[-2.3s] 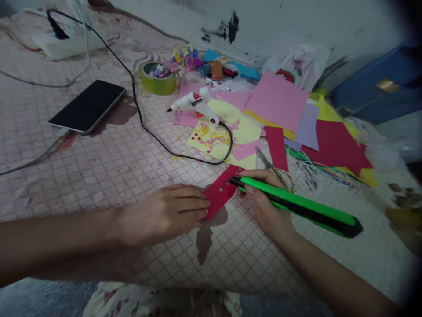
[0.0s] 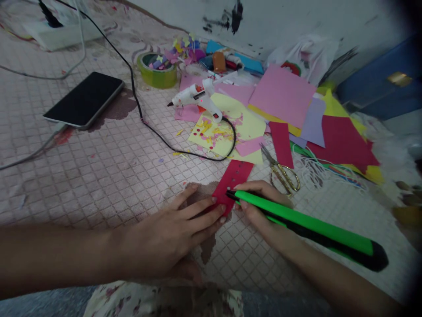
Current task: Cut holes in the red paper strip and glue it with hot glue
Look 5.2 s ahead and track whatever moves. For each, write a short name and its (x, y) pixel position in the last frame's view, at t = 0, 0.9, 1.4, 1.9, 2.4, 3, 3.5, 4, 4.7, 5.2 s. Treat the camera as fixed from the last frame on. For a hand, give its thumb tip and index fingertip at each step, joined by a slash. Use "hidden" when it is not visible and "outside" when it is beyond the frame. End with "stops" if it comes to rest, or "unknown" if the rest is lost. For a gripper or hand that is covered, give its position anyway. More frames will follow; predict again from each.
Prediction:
green and black utility knife: (307, 228) (306, 243) (310, 236) (309, 235) (307, 235) (305, 217) (303, 223) (301, 215) (299, 210) (297, 207)
left hand: (208, 283)/(227, 221) (210, 281)/(228, 220) (210, 280)/(227, 221) (209, 277)/(228, 221) (210, 279)/(227, 221) (211, 269)/(227, 222) (211, 270)/(227, 223) (210, 267)/(227, 223) (214, 242)/(226, 220) (219, 201)/(225, 197)
right hand: (242, 198)/(237, 193) (241, 204)/(232, 197) (243, 202)/(236, 195) (244, 204)/(235, 195) (242, 204)/(234, 196) (243, 198)/(238, 192) (240, 199)/(234, 195) (240, 198)/(235, 192) (241, 199)/(235, 195) (245, 188)/(242, 183)

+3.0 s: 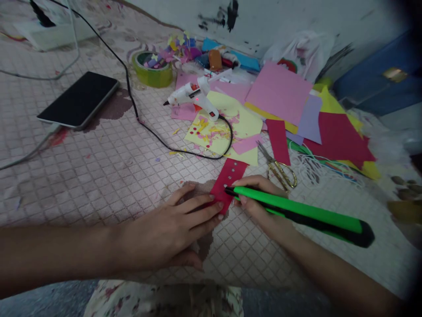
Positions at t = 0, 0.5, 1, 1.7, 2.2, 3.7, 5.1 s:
green and black utility knife: (300, 212) (298, 218) (296, 211) (294, 205) (292, 203) (301, 203) (295, 218)
left hand: (208, 266)/(224, 219) (209, 267)/(224, 221) (208, 264)/(224, 220) (211, 239)/(223, 218) (216, 199)/(222, 195) (219, 237)/(224, 230) (211, 219)/(215, 187)
right hand: (239, 195)/(234, 190) (237, 196)/(231, 192) (237, 196)/(231, 189) (237, 196)/(232, 193) (241, 185)/(238, 181) (246, 183)/(242, 175) (241, 189)/(234, 180)

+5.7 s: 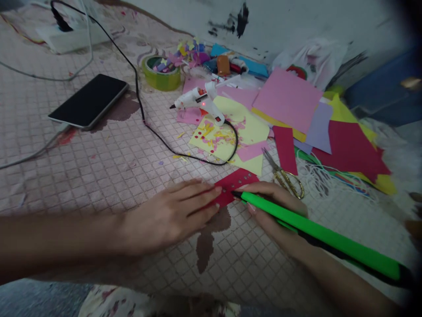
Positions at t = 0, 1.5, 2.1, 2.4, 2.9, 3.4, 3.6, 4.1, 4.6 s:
green and black utility knife: (320, 235) (288, 212) (287, 204) (285, 205) (285, 200) (286, 197) (285, 199) (286, 201) (286, 204)
red paper strip with holes: (228, 188) (220, 190) stops
left hand: (207, 220)/(220, 209) (210, 234)/(218, 226) stops
right hand: (248, 204)/(242, 193) (234, 200)/(224, 194) (233, 199)/(227, 192) (234, 200)/(225, 193) (234, 198)/(223, 194) (234, 193)/(227, 190) (235, 195)/(226, 192) stops

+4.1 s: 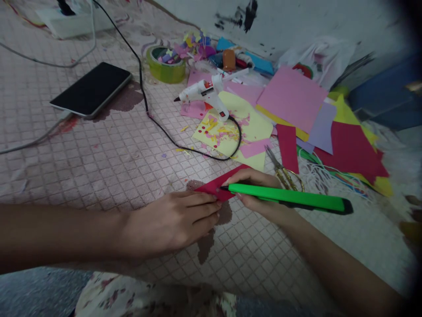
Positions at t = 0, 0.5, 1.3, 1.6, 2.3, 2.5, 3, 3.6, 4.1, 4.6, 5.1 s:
green and black utility knife: (288, 196) (288, 199) (289, 198) (287, 199) (286, 200) (299, 202) (301, 222) (295, 222) (291, 221) (303, 220) (296, 221)
left hand: (212, 226)/(219, 219) (213, 225)/(221, 218) (213, 225)/(220, 219) (212, 226)/(219, 219) (212, 226)/(220, 219) (210, 227)/(220, 220) (213, 259)/(228, 225) (214, 259)/(227, 222) (215, 257)/(226, 222) (214, 259)/(229, 224) (214, 242)/(224, 222)
right hand: (237, 190)/(228, 187) (238, 193)/(228, 188) (236, 190)/(228, 187) (237, 192)/(228, 187) (237, 193)/(229, 188) (242, 188)/(238, 184) (241, 194)/(234, 189) (239, 197)/(230, 191) (236, 199)/(228, 192) (242, 194)/(235, 189) (239, 196)/(231, 191)

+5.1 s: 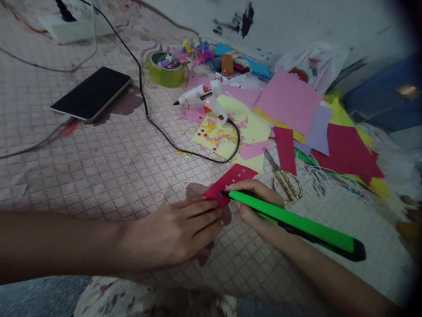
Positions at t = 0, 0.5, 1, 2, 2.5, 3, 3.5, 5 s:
green and black utility knife: (295, 223) (300, 222) (298, 224) (305, 228) (319, 232) (317, 236) (311, 235) (307, 235)
left hand: (215, 244)/(224, 224) (214, 246)/(224, 225) (215, 247)/(224, 224) (215, 247)/(224, 222) (215, 258)/(229, 222) (213, 272)/(228, 222) stops
right hand: (238, 198)/(231, 193) (241, 196)/(234, 192) (241, 197)/(233, 193) (243, 198)/(237, 193) (250, 197)/(245, 192) (248, 201)/(242, 196) (246, 204)/(239, 196) (244, 204)/(238, 197)

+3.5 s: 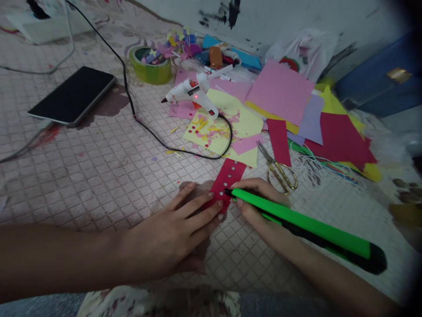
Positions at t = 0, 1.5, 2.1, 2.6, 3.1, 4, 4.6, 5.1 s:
green and black utility knife: (305, 226) (301, 226) (304, 223) (306, 217) (299, 224) (298, 220) (314, 194) (310, 209)
left hand: (208, 270)/(225, 219) (210, 269)/(226, 220) (208, 265)/(226, 219) (209, 266)/(225, 220) (208, 265)/(225, 218) (206, 263)/(225, 218) (210, 254)/(220, 220) (210, 247)/(208, 237)
right hand: (241, 199)/(233, 192) (239, 199)/(232, 193) (241, 196)/(234, 192) (242, 196)/(236, 190) (239, 200)/(231, 195) (238, 195)/(231, 192) (256, 180)/(255, 173) (246, 191)/(241, 184)

